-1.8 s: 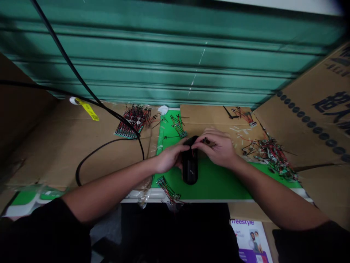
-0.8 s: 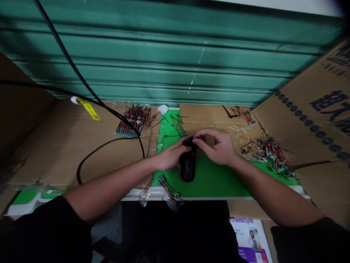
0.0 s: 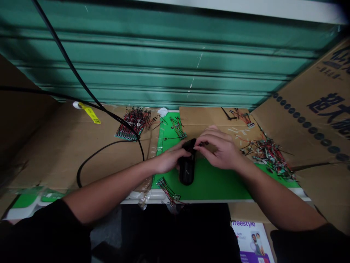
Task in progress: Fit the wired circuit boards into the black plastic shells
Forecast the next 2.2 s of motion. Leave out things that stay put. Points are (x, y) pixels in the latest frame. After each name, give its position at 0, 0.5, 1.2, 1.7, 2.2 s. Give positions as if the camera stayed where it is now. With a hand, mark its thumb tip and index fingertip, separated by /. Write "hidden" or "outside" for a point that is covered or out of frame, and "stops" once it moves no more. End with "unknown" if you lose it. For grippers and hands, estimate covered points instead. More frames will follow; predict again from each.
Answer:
black plastic shell with wires: (188, 164) (185, 164) (183, 158) stops
left hand: (191, 153)/(194, 149) (189, 149)/(194, 147) (187, 145)/(191, 142) (184, 143)/(188, 143) (188, 146)/(193, 142)
right hand: (196, 147)/(195, 147) (195, 146)/(193, 145) (192, 152)/(188, 145) (195, 146)/(190, 143) (194, 151)/(189, 149)

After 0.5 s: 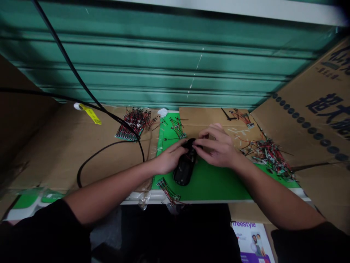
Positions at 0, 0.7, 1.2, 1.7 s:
black plastic shell with wires: (185, 164) (183, 159) stops
left hand: (189, 149)/(194, 148) (187, 146)/(191, 142) (184, 144)/(188, 143) (188, 146)/(193, 142)

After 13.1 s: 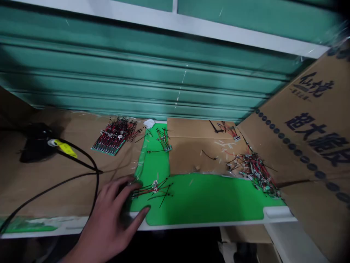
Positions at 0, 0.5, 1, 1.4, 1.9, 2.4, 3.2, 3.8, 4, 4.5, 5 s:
strip of wired circuit boards: (147, 190) (143, 196) (136, 172) (141, 116) (153, 140) (150, 134) (166, 147) (161, 141) (160, 142) (161, 141) (169, 144)
bunch of black plastic shells: hidden hidden (259, 227) (205, 133) (205, 137) (208, 137) (203, 139) stops
black plastic shell: hidden hidden hidden hidden hidden hidden (182, 155) (175, 157) (173, 158) (170, 158) (170, 158)
left hand: (143, 209)/(142, 187) (137, 203)/(139, 195) (138, 175)/(137, 170) (144, 122)/(136, 120) (157, 142)/(150, 141) (153, 136)/(149, 134) (162, 147)/(164, 148) (159, 141)/(158, 140) (159, 143)/(159, 141) (159, 145)/(161, 142) (163, 150)/(164, 147)

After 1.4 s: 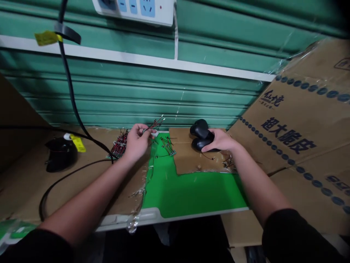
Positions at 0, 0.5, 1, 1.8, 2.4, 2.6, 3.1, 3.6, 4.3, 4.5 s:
strip of wired circuit boards: (151, 126) (162, 145) (159, 140) (174, 149) (169, 145) (168, 146) (169, 145) (175, 147) (177, 169) (178, 167)
black plastic shell: hidden hidden hidden (186, 154) (180, 157) (178, 157) stops
left hand: (155, 131)/(147, 130) (166, 146)/(159, 147) (162, 141)/(158, 140) (171, 149)/(171, 151) (167, 145)/(166, 145) (168, 146)/(167, 145) (168, 148)/(169, 146) (173, 151)/(172, 150) (179, 156)/(179, 154) (174, 149)/(173, 154)
right hand: (202, 151)/(200, 138) (202, 151)/(204, 141) (207, 133)/(210, 138) (186, 150)/(198, 162) (184, 152)/(191, 161) (183, 156)/(186, 151) (181, 154)/(189, 143) (182, 147)/(189, 142) (174, 164)/(173, 162) (176, 161)/(177, 159)

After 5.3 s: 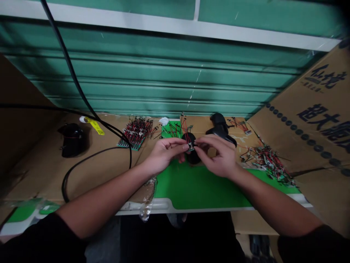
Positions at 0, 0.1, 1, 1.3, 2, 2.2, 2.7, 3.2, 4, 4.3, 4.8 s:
strip of wired circuit boards: (189, 141) (188, 141) (187, 142) (188, 142) (187, 142) (188, 142) (188, 143) (186, 145) (181, 138) stops
left hand: (190, 148)/(189, 145) (191, 148)/(188, 144) (192, 147)/(190, 147) (192, 148)/(190, 149) (191, 148)/(188, 144) (191, 151)/(188, 144) (190, 153)/(188, 147) (189, 152)/(187, 148) (187, 148)/(184, 144) (187, 143)/(183, 143) (183, 139)/(180, 141)
right hand: (198, 148)/(194, 144) (195, 147)/(194, 144) (192, 145)/(192, 146) (192, 147)/(192, 150) (191, 146)/(192, 148) (192, 146)/(193, 148) (191, 149)/(192, 154) (190, 153)/(191, 156) (197, 150)/(200, 153) (197, 150)/(200, 153) (193, 152)/(186, 148)

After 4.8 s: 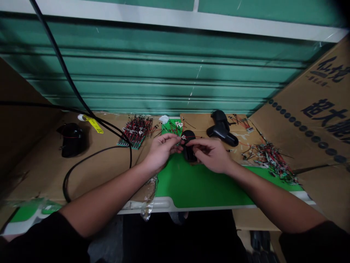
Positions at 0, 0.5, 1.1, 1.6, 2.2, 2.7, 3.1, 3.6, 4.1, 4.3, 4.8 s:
strip of wired circuit boards: (179, 136) (179, 137) (178, 151) (189, 182) stops
single wired circuit board: (194, 148) (192, 149) (234, 143) (199, 140) (190, 146) (192, 142) (187, 148) (187, 146) (191, 150) (191, 150) (203, 129)
left hand: (184, 138)/(180, 139) (184, 140)/(181, 141) (178, 153)/(178, 151) (179, 180)/(184, 181) (189, 138)/(183, 146) (186, 136)/(182, 140) (188, 139)/(184, 142) (186, 136)/(183, 140) (190, 140)/(186, 143) (188, 137)/(186, 139) (195, 151)/(187, 136)
right hand: (194, 151)/(186, 147) (193, 154)/(183, 145) (244, 139)/(242, 144) (202, 139)/(202, 135) (192, 147)/(194, 144) (196, 140)/(200, 139) (189, 150)/(193, 149) (193, 144)/(195, 140) (197, 150)/(190, 150) (197, 152)/(192, 151) (201, 132)/(203, 130)

